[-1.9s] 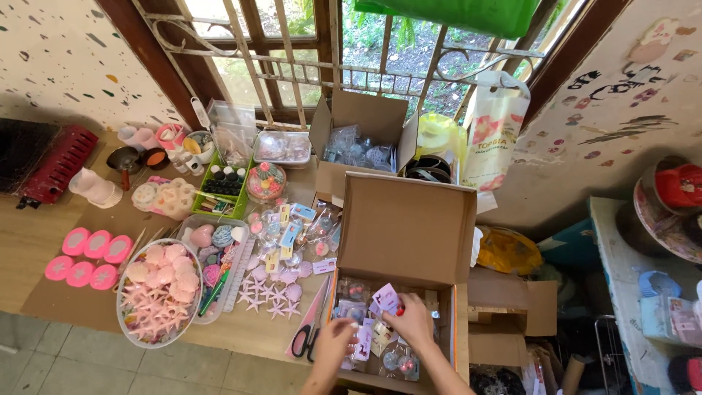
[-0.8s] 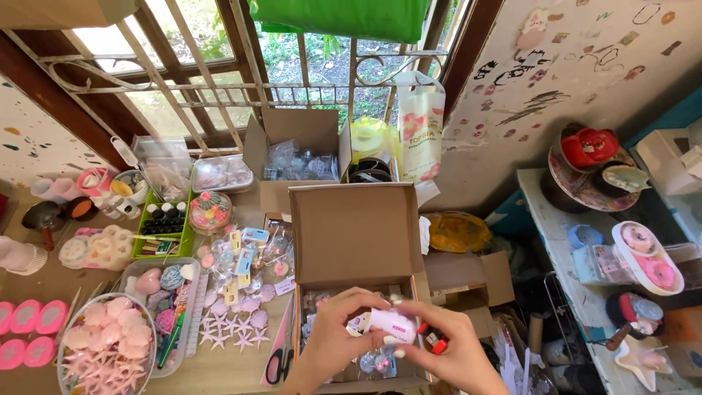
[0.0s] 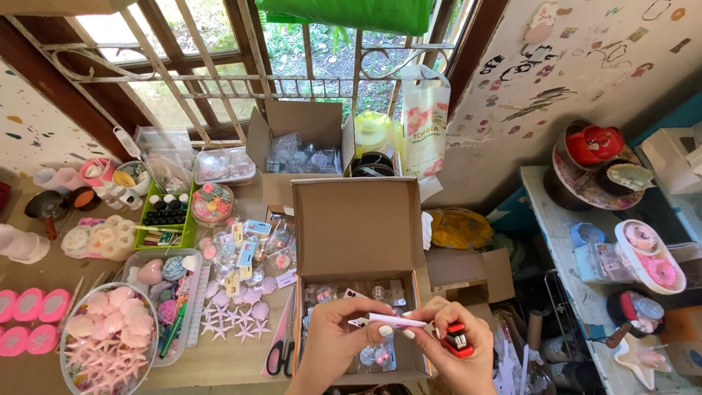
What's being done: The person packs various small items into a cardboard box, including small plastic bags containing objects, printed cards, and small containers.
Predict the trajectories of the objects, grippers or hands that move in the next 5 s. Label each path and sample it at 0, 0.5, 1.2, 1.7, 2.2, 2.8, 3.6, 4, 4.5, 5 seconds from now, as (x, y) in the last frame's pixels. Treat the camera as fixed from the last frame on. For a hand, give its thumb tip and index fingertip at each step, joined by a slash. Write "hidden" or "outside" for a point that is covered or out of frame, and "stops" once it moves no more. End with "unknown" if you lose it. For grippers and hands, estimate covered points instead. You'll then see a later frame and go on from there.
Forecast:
small red stapler: (457, 340) (459, 343) (459, 344) (461, 342) (475, 358) (490, 341) (497, 364) (496, 362) (480, 352) (468, 310)
pink printed label card: (396, 320) (398, 324) (399, 334) (404, 331) (413, 329) (414, 314) (415, 327) (415, 327) (413, 321) (424, 309)
left hand: (386, 329)/(387, 310) (389, 328)/(389, 319) (379, 322)/(381, 325) (389, 319)/(391, 317) (402, 319)/(403, 319) (426, 323)/(425, 318) (430, 337)/(428, 332) (432, 340)/(428, 334) (432, 332)/(428, 328) (413, 294)/(416, 301)
right hand: (412, 330)/(442, 337) (411, 333)/(443, 340) (411, 338)/(443, 342) (418, 330)/(443, 337) (427, 334)/(457, 350) (450, 321)/(471, 336) (445, 344)/(480, 359) (443, 343)/(478, 357) (442, 332)/(466, 347) (436, 307)/(455, 311)

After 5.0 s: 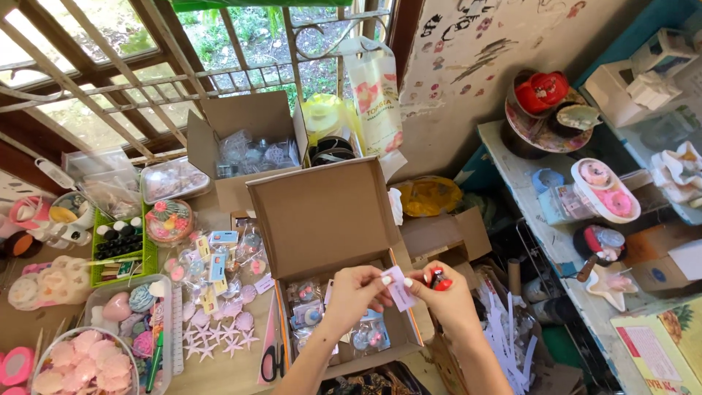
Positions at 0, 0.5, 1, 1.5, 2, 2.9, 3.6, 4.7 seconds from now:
small red stapler: (440, 280) (481, 312) (476, 331) (470, 323) (429, 286) (453, 314) (421, 312) (403, 289)
pink printed label card: (398, 287) (452, 305) (448, 324) (443, 315) (405, 288) (437, 304) (403, 306) (368, 304)
clear bag with blue trinket: (359, 277) (359, 277) (365, 274) (372, 270) (361, 296) (304, 280) (340, 295) (333, 309)
left hand: (385, 275)/(390, 281) (356, 282)/(343, 282) (370, 279)/(343, 268) (368, 284)/(369, 279) (345, 324)/(339, 326) (299, 288)/(305, 277) (333, 305)/(338, 288) (320, 336)/(341, 313)
right hand: (410, 283)/(428, 283) (461, 302)/(473, 307) (455, 320)/(467, 325) (452, 315)/(460, 314) (414, 278)/(419, 278) (447, 300)/(445, 300) (414, 298)/(416, 296) (372, 293)/(388, 290)

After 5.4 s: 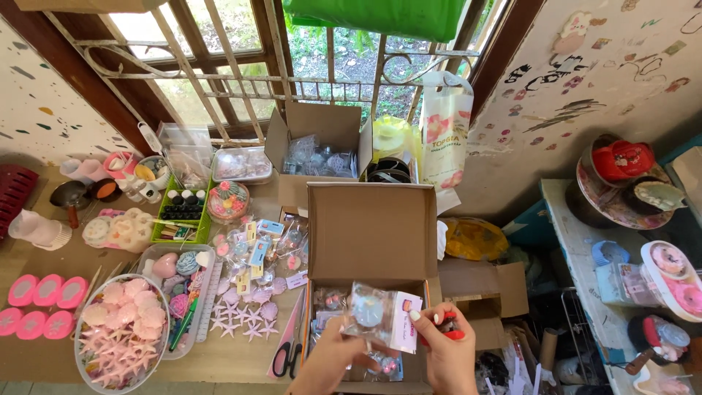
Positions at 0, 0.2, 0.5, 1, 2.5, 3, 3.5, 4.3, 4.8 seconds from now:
small red stapler: (450, 326) (446, 330) (424, 323) (410, 334) hidden (386, 309) (412, 328) (422, 339) (435, 343)
pink printed label card: (406, 321) (402, 320) (390, 312) (402, 318) (372, 354) (376, 365) stops
pink printed label card: (381, 295) (381, 295) (381, 295) (381, 295) (381, 295) (375, 300) (370, 310) (388, 311) (396, 329)
clear bag with blue trinket: (371, 312) (368, 306) (355, 304) (368, 313) (365, 334) (366, 341) (366, 343) hidden hidden
left hand: (376, 338)/(385, 317) (392, 343)/(388, 311) (378, 327)/(373, 306) (386, 335)/(383, 324) (358, 348)/(357, 331) (355, 354)/(349, 351) (366, 306)/(367, 299) (377, 317)/(363, 278) (386, 331)/(366, 280)
right hand: (416, 316)/(435, 321) (414, 317)/(432, 326) (424, 327)/(425, 312) (397, 341)/(392, 316) (392, 310)/(397, 296) (379, 320)/(387, 292) (388, 337)/(381, 297) (397, 327)/(398, 286) (401, 341)/(403, 306)

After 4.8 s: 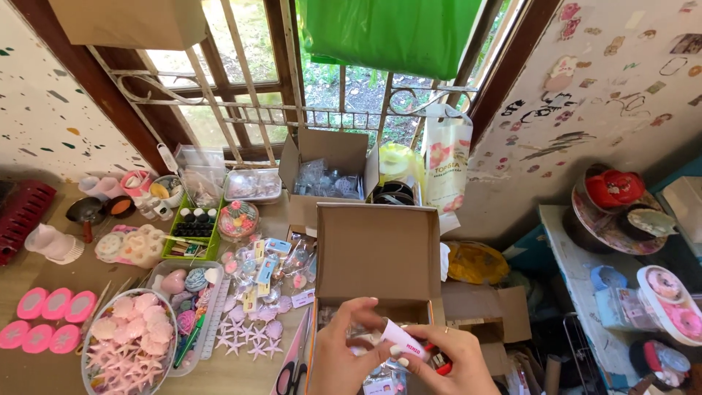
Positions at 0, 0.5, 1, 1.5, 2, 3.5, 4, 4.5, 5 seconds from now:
small red stapler: (439, 361) (455, 368) (451, 372) (449, 379) (454, 375) (457, 349) (473, 389) (494, 365) (471, 340)
pink printed label card: (404, 340) (399, 344) (401, 351) (398, 347) (396, 350) (436, 334) (450, 350) (459, 336) (433, 321)
clear bag with pink and grey trinket: hidden hidden hidden hidden hidden hidden (404, 337) (398, 317) (381, 331)
left hand: (392, 347)/(373, 297) (395, 350)/(387, 328) (397, 357)/(394, 344) (402, 355)/(395, 346) (399, 355)/(397, 347) (429, 325)/(434, 327) (397, 326)/(395, 331) (387, 303)/(386, 301) (377, 332)/(376, 310)
right hand: (406, 358)/(407, 325) (413, 363)/(418, 340) (415, 360)/(418, 349) (417, 354)/(420, 338) (418, 357)/(418, 347) (445, 346)/(447, 336) (458, 368)/(455, 363) (468, 350)/(469, 340) (449, 330)/(445, 321)

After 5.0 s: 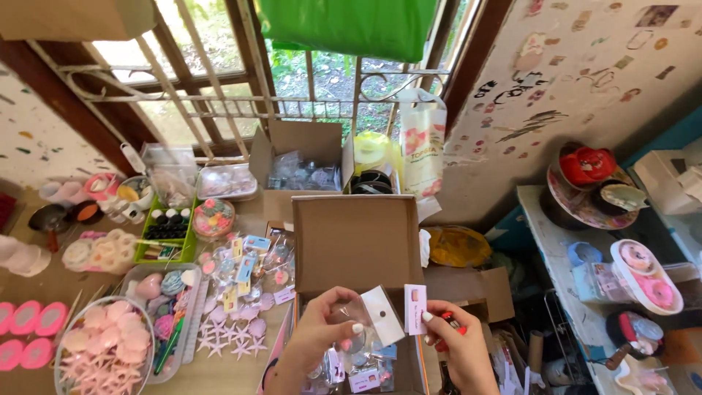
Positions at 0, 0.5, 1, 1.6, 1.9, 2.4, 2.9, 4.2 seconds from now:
small red stapler: (452, 325) (421, 328) (418, 328) (429, 324) (426, 330) (418, 326) (415, 327) (386, 334)
pink printed label card: (415, 309) (378, 326) (376, 329) (391, 308) (388, 310) stops
clear bag with pink and grey trinket: (362, 324) (343, 339) (340, 336) (354, 310) (352, 309) (345, 307) (347, 307) (350, 317)
left hand: (357, 326)/(357, 302) (348, 347)/(346, 317) (353, 346)/(351, 316) (376, 345)/(362, 306) (382, 335)/(367, 311) (368, 332)/(358, 310) (374, 332)/(359, 310) (364, 344)/(352, 318)
right hand: (430, 317)/(426, 308) (395, 328)/(389, 322) (391, 332)/(387, 327) (402, 316)/(403, 310) (399, 319)/(400, 312) (416, 335)/(407, 311) (402, 330)/(397, 313) (386, 336)/(377, 320)

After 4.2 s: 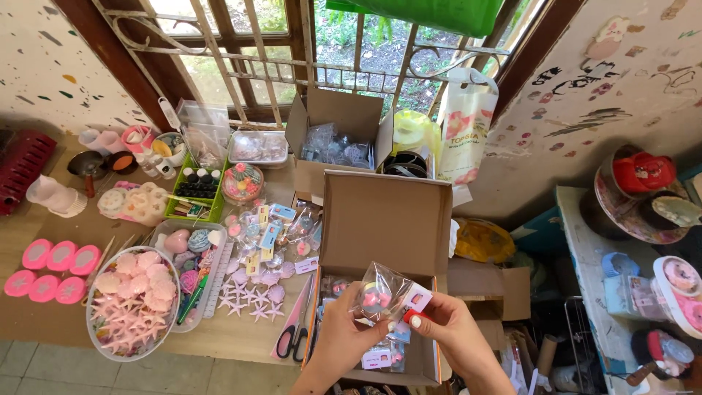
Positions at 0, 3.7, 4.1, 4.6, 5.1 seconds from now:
small red stapler: (412, 317) (430, 294) (463, 305) (464, 331) (463, 318)
pink printed label card: hidden (393, 282) (411, 282) (417, 300) (428, 300)
left hand: (389, 324)/(380, 296) (275, 365)/(266, 352) (396, 305)/(381, 290) (417, 317)/(417, 277) (424, 305)/(423, 267)
right hand: (412, 319)/(403, 302) (416, 279)/(416, 277) (442, 293)/(443, 293) (430, 328)/(432, 283) (425, 321)/(433, 287)

